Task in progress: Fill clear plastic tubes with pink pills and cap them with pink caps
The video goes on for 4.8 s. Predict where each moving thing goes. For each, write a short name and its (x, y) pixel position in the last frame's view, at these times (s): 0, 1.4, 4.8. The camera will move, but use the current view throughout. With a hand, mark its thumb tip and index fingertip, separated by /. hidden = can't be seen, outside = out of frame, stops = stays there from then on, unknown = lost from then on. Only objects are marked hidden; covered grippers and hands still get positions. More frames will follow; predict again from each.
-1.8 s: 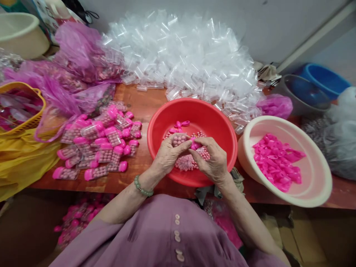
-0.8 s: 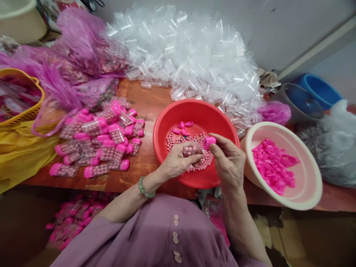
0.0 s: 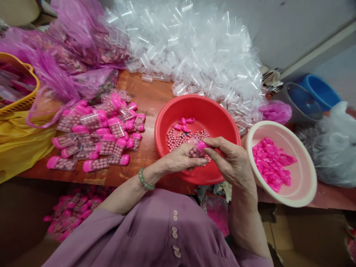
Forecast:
left hand: (216, 162)/(198, 163) (219, 163)/(205, 165) (180, 147)/(184, 142)
right hand: (204, 150)/(200, 143) (193, 161)/(198, 137) (195, 157)/(201, 154)

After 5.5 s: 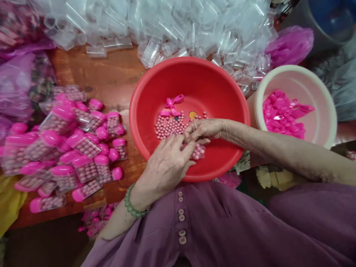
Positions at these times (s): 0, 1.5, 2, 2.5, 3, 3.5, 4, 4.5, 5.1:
clear tube of pink pills: (192, 147) (170, 130) (168, 125) (174, 129) (173, 130) (179, 134) (177, 136) (151, 126) (141, 121)
left hand: (192, 158)/(193, 143) (180, 133)/(180, 127) (182, 131)/(184, 122) (189, 139)/(188, 124) (182, 138)/(187, 131) (186, 141)/(194, 132) (190, 145)/(193, 133) (148, 116)/(161, 116) (140, 114)/(153, 108)
right hand: (188, 144)/(192, 143) (209, 139)/(205, 144) (206, 121)/(206, 115) (193, 112)/(191, 106) (197, 133)/(195, 137) (190, 123)/(181, 123) (184, 121)/(181, 124) (201, 117)/(198, 119) (177, 117)/(177, 116)

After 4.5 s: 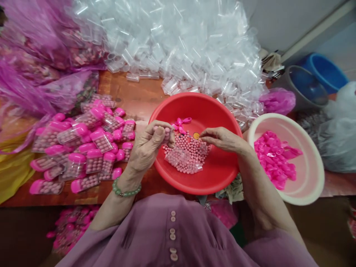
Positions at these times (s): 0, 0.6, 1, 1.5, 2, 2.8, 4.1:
clear tube of pink pills: (165, 134) (159, 130) (156, 130) (164, 135) (170, 138) (174, 135) (175, 137)
pink cap: (179, 126) (178, 127) (182, 124) (187, 129) (190, 143) (187, 135) (176, 129)
left hand: (166, 127)/(173, 129) (160, 125)/(168, 123) (165, 129)/(165, 125) (178, 135)/(175, 130) (184, 141)/(178, 136) (179, 139)/(184, 131) (185, 139)/(189, 142)
right hand: (202, 139)/(199, 140) (181, 135)/(182, 134) (183, 131)/(186, 133) (194, 132)/(190, 131) (200, 139)/(194, 137) (191, 135)/(188, 125) (184, 130)/(182, 125)

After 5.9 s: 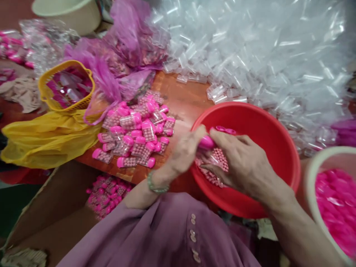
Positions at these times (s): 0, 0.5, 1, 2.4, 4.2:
red plastic basin: (245, 159) (245, 159) (239, 157) (238, 153) (238, 147)
left hand: (202, 127)/(206, 141) (162, 115)/(159, 100) (199, 142)/(197, 124) (198, 143)/(201, 135) (199, 142)/(202, 135)
right hand: (209, 161)/(215, 128) (216, 140)/(219, 141) (212, 140)/(216, 141) (217, 159)/(215, 157) (211, 165)/(201, 160)

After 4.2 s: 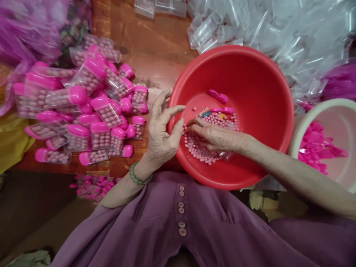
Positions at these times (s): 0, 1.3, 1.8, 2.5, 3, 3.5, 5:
clear tube of pink pills: hidden hidden hidden (213, 146) (218, 142) (226, 140) (226, 144)
red plastic basin: (231, 117) (231, 113) (235, 132) stops
left hand: (181, 119)/(185, 108) (199, 163)/(204, 149) (200, 166)/(208, 151) (210, 153)/(214, 137) (223, 147)/(227, 139) (235, 152)/(231, 141) (242, 157)/(238, 144)
right hand: (199, 141)/(187, 137) (190, 150)/(191, 161) (188, 150)/(190, 158) (204, 167)/(198, 156) (220, 155)/(210, 157) (227, 157)/(231, 134) (292, 169)/(254, 119)

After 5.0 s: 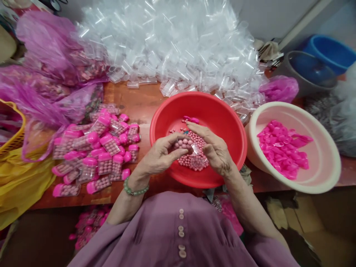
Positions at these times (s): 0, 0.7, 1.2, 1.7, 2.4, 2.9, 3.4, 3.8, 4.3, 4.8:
clear tube of pink pills: (182, 144) (183, 145) (181, 146) (184, 147) (181, 142) (174, 136) (173, 130) (175, 130) (175, 134) (181, 146)
pink cap: (199, 128) (199, 128) (199, 128) (199, 128) (199, 128) (199, 128) (199, 128) (197, 128) (190, 137) (192, 148)
left hand: (191, 149)/(191, 143) (193, 150)/(196, 142) (196, 157)/(193, 147) (197, 158)/(192, 147) (193, 145)/(191, 143) (187, 135)/(186, 133) (181, 128)/(181, 127) (186, 129)/(182, 129) (189, 134)/(181, 130) (193, 149)/(192, 141)
right hand: (205, 144)/(187, 126) (188, 153)/(183, 135) (181, 153)/(189, 146) (183, 151)/(190, 142) (193, 139)/(203, 141) (201, 149)/(200, 144) (220, 125)/(218, 124) (200, 129)/(198, 129) (187, 145)/(186, 147) (196, 141)/(190, 141)

